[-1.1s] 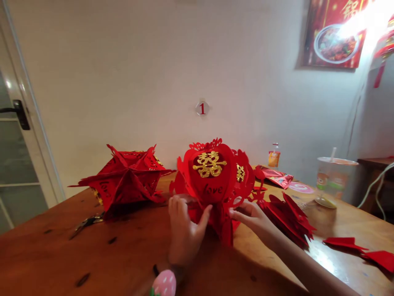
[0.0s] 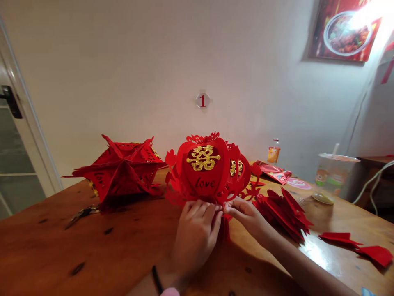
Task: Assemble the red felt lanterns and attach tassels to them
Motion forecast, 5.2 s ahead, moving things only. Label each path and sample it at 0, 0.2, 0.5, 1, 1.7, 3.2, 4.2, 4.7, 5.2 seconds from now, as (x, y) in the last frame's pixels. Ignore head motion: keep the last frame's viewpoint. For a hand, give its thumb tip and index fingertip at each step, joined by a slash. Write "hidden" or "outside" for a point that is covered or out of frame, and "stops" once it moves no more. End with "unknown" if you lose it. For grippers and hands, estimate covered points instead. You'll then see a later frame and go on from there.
red felt tassel: (227, 229) (223, 226) (220, 231) (219, 233) (220, 231) (246, 215) (247, 212) (257, 208) hidden
left hand: (218, 214)/(221, 211) (217, 213)/(220, 212) (217, 210)/(218, 212) (217, 213)/(217, 215) (216, 215)/(215, 216) (223, 219)/(222, 223) (222, 212)/(213, 214) (226, 230)/(227, 236) (231, 243)/(236, 247)
right hand: (224, 207)/(226, 214) (222, 210)/(224, 216) (222, 210)/(222, 215) (220, 213)/(219, 215) (219, 214)/(220, 217) (236, 212)/(233, 206) (234, 209)/(234, 209) (261, 194)/(262, 189) (300, 177)/(299, 164)

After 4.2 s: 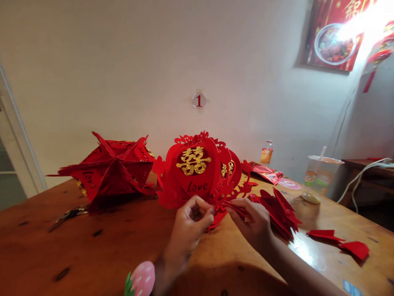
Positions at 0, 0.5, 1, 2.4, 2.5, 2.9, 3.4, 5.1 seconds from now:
red felt tassel: (240, 211) (250, 208) hidden hidden hidden hidden hidden hidden
left hand: (216, 212)/(207, 214) (219, 230)/(221, 236) (225, 243)/(229, 246) (224, 212)/(204, 215) (224, 212)/(205, 215) (225, 213)/(205, 216) (226, 213)/(205, 216) (196, 199)/(192, 207)
right hand: (228, 209)/(228, 209) (254, 194)/(255, 189) (290, 178)/(290, 165) (224, 215)/(221, 213) (224, 216)/(221, 214) (225, 217)/(222, 215) (224, 215)/(222, 214) (303, 199)/(306, 204)

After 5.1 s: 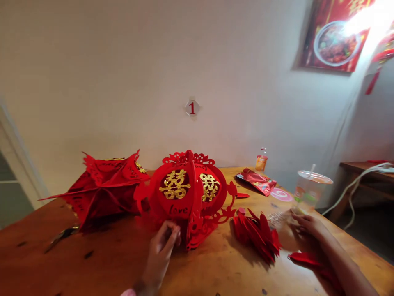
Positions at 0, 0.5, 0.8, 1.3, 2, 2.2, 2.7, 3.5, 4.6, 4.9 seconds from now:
red felt lantern with gold characters: (187, 196) (188, 196) (187, 194) (186, 183) (175, 176) (175, 177) (175, 180) (176, 179) (177, 180) (176, 177)
red felt tassel: hidden hidden hidden (227, 159) (217, 204) (213, 210) (192, 213) (187, 209) (188, 205) (185, 203)
left hand: (179, 231)/(176, 237) (153, 191)/(143, 179) (157, 177)/(154, 170) (165, 166)/(159, 154) (189, 184)/(193, 177) (191, 189)/(192, 185) (189, 191)/(191, 190) (188, 182)/(190, 180) (187, 187)/(183, 188) (187, 185)/(185, 182)
right hand: (292, 217)/(295, 221) (277, 199)/(276, 205) (219, 196)/(221, 195) (219, 165)/(212, 167) (199, 185)/(194, 184) (200, 188)/(194, 192) (195, 191)/(195, 186) (195, 184)/(196, 187) (193, 188)/(194, 191) (192, 186)/(195, 189)

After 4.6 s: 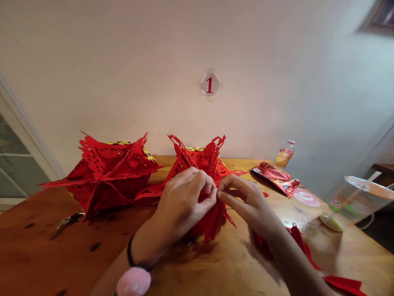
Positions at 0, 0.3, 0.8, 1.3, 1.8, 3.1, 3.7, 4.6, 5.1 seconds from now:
red felt tassel: (215, 220) (210, 218) (214, 220) (221, 219) (217, 219) (209, 228) (308, 214) hidden hidden
small metal ring: hidden hidden hidden hidden hidden (223, 190) (227, 193) (231, 197) (234, 201)
left hand: (211, 191)/(208, 194) (211, 188)/(210, 186) (212, 193)/(214, 190) (210, 188)/(212, 188) (212, 190)/(214, 190) (220, 190)/(220, 192) (220, 189)/(222, 190) (231, 199)/(225, 196) (224, 199)/(228, 195)
right hand: (219, 194)/(220, 197) (219, 192)/(221, 195) (221, 188)/(222, 193) (223, 188)/(225, 193) (227, 185)/(228, 192) (228, 196)/(229, 190) (332, 198)/(331, 198) (237, 215)/(231, 198) (233, 210)/(227, 200)

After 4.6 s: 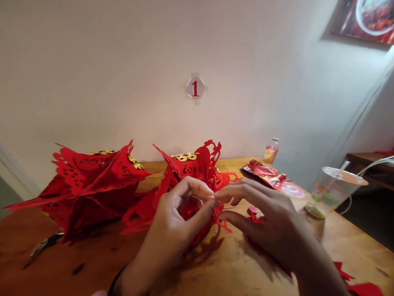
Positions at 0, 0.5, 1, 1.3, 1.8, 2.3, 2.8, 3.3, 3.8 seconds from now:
small metal ring: (216, 200) (217, 203) hidden hidden hidden (215, 213) stops
left hand: (215, 202)/(210, 199) (208, 203)/(211, 199) (210, 226)/(226, 212) (211, 219)/(220, 207) (211, 212)/(218, 211) (210, 217)/(216, 219) (210, 214)/(216, 216) (208, 217)/(216, 219) (209, 215)/(215, 213)
right hand: (222, 217)/(215, 201) (217, 213)/(211, 204) (217, 223)/(212, 226) (213, 219)/(207, 216) (212, 214)/(210, 219) (213, 214)/(211, 227) (212, 215)/(212, 229) (212, 220)/(215, 234) (210, 219)/(211, 228)

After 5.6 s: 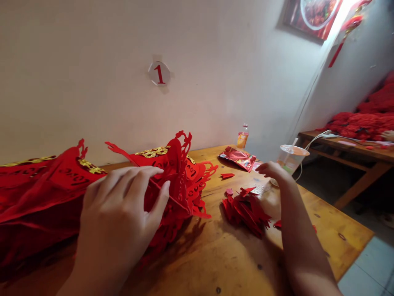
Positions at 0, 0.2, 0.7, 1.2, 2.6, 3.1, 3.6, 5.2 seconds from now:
red felt lantern with gold characters: (167, 187) (159, 187) (154, 196) (143, 184) (187, 139) (121, 157) stops
left hand: (168, 190)/(163, 175) (158, 188)/(146, 171) (149, 182)/(151, 175) (136, 173)/(145, 174) (55, 172)/(78, 169) (34, 172)/(60, 171) (67, 199)/(51, 183) unknown
right hand: (257, 167)/(255, 170) (251, 162)/(247, 163) (196, 220)/(193, 212) (197, 175)/(197, 182) (213, 160)/(210, 162) (207, 163)/(198, 167) (208, 161)/(200, 157) unknown

